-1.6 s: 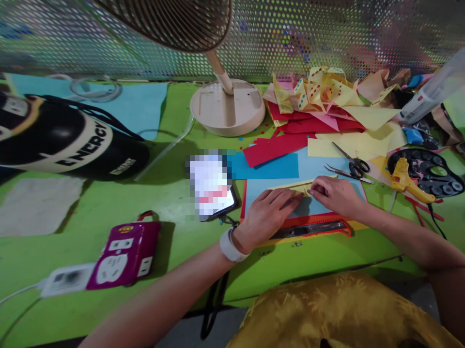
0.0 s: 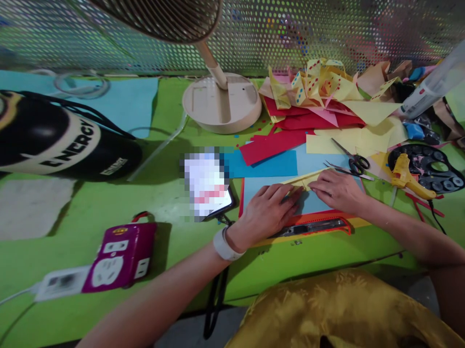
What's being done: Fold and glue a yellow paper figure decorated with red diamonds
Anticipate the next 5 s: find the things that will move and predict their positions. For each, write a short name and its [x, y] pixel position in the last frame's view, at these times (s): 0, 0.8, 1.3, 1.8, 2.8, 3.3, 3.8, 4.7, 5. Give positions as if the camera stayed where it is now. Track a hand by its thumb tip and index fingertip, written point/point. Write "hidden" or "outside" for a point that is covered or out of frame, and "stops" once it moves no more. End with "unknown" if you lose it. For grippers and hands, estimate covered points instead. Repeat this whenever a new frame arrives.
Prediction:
right hand: [315, 188]/[309, 189] [317, 190]/[307, 190] [315, 188]/[303, 183] [312, 188]/[300, 179] [316, 186]/[304, 183] [316, 186]/[305, 183] [317, 185]/[305, 182] [316, 192]/[311, 194] [315, 196]/[309, 196]

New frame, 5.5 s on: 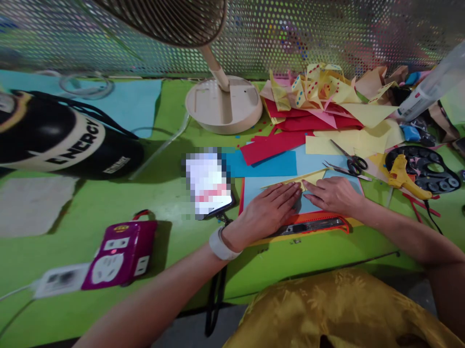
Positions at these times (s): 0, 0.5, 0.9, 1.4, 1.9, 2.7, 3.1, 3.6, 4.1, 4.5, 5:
left hand: [295, 210]/[305, 193] [295, 210]/[301, 195] [295, 212]/[301, 194] [289, 209]/[297, 197] [292, 208]/[295, 197] [294, 208]/[299, 194] [295, 209]/[299, 194] [295, 209]/[299, 192] [299, 213]/[305, 194] [303, 213]/[304, 197] [302, 211]/[305, 189]
right hand: [307, 196]/[303, 184] [310, 188]/[306, 177] [308, 191]/[306, 177] [311, 188]/[311, 175] [315, 188]/[308, 186] [316, 183]/[305, 183] [315, 183]/[307, 181] [314, 183]/[303, 184] [316, 181]/[309, 183] [308, 180]/[309, 182] [307, 179]/[309, 181]

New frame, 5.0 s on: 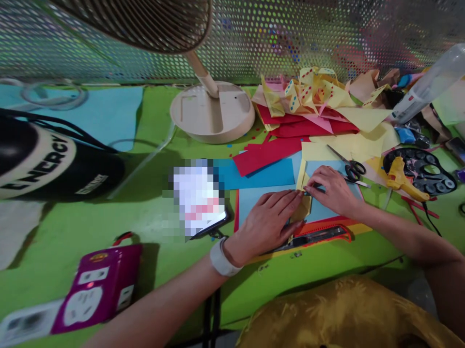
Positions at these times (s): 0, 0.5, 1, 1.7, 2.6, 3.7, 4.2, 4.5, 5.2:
left hand: [302, 221]/[304, 198] [303, 221]/[302, 199] [298, 215]/[302, 201] [302, 220]/[307, 198] [311, 218]/[308, 194] stops
right hand: [306, 187]/[308, 188] [308, 186]/[309, 188] [312, 190]/[311, 193] [311, 186]/[310, 189] [313, 182]/[313, 186] [310, 180]/[312, 184] stops

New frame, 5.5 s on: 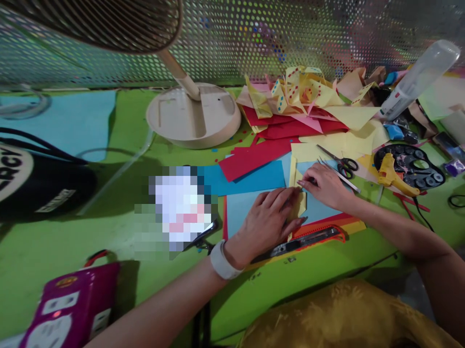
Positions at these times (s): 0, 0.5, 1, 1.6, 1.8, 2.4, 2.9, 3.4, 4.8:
folded yellow paper strip: [299, 189] [299, 189] [299, 189] [299, 187] [298, 186] [298, 186] [297, 186] [295, 176] [296, 192]
left hand: [302, 218]/[299, 194] [302, 217]/[298, 197] [303, 217]/[298, 197] [303, 217]/[301, 195] [302, 218]/[299, 195] [302, 217]/[299, 194] [304, 214]/[298, 195] [276, 209]/[300, 192] [282, 202]/[292, 199]
right hand: [299, 181]/[304, 184] [299, 179]/[305, 184] [298, 178]/[305, 183] [306, 189]/[299, 178] [304, 204]/[299, 185] [304, 207]/[300, 185] [311, 188]/[310, 186] [303, 178]/[298, 171] [324, 190]/[322, 193]

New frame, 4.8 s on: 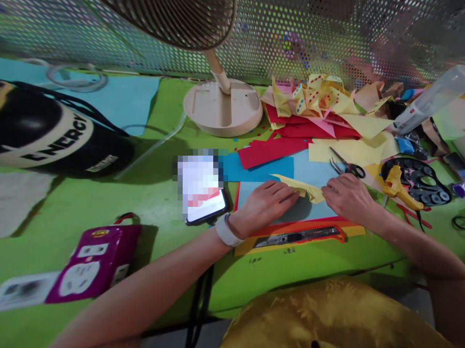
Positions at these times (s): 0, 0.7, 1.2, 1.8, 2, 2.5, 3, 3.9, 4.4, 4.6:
right hand: [329, 191]/[327, 195] [310, 193]/[305, 193] [303, 194]/[302, 196] [305, 193]/[304, 194] [304, 194]/[302, 195] [302, 193]/[298, 194] [303, 194]/[298, 194] [305, 191]/[302, 191] stops

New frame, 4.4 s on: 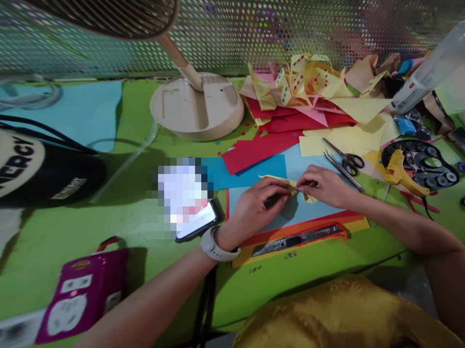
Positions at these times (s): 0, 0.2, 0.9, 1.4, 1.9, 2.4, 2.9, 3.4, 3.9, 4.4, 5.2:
left hand: [288, 196]/[291, 194] [288, 193]/[291, 192] [288, 193]/[290, 191] [284, 192]/[287, 187] [292, 195]/[284, 202] [289, 203]/[292, 198] [299, 212]/[300, 199] [299, 214]/[300, 198] [299, 212]/[300, 195] [299, 210]/[303, 191] [300, 212]/[302, 192]
right hand: [298, 187]/[297, 190] [298, 187]/[297, 190] [299, 191]/[297, 192] [302, 194]/[296, 197] [307, 184]/[301, 186] [302, 188]/[305, 189] [308, 187]/[306, 187] [313, 190]/[310, 195] [311, 188]/[309, 193] [307, 187]/[305, 186] [315, 192]/[310, 192]

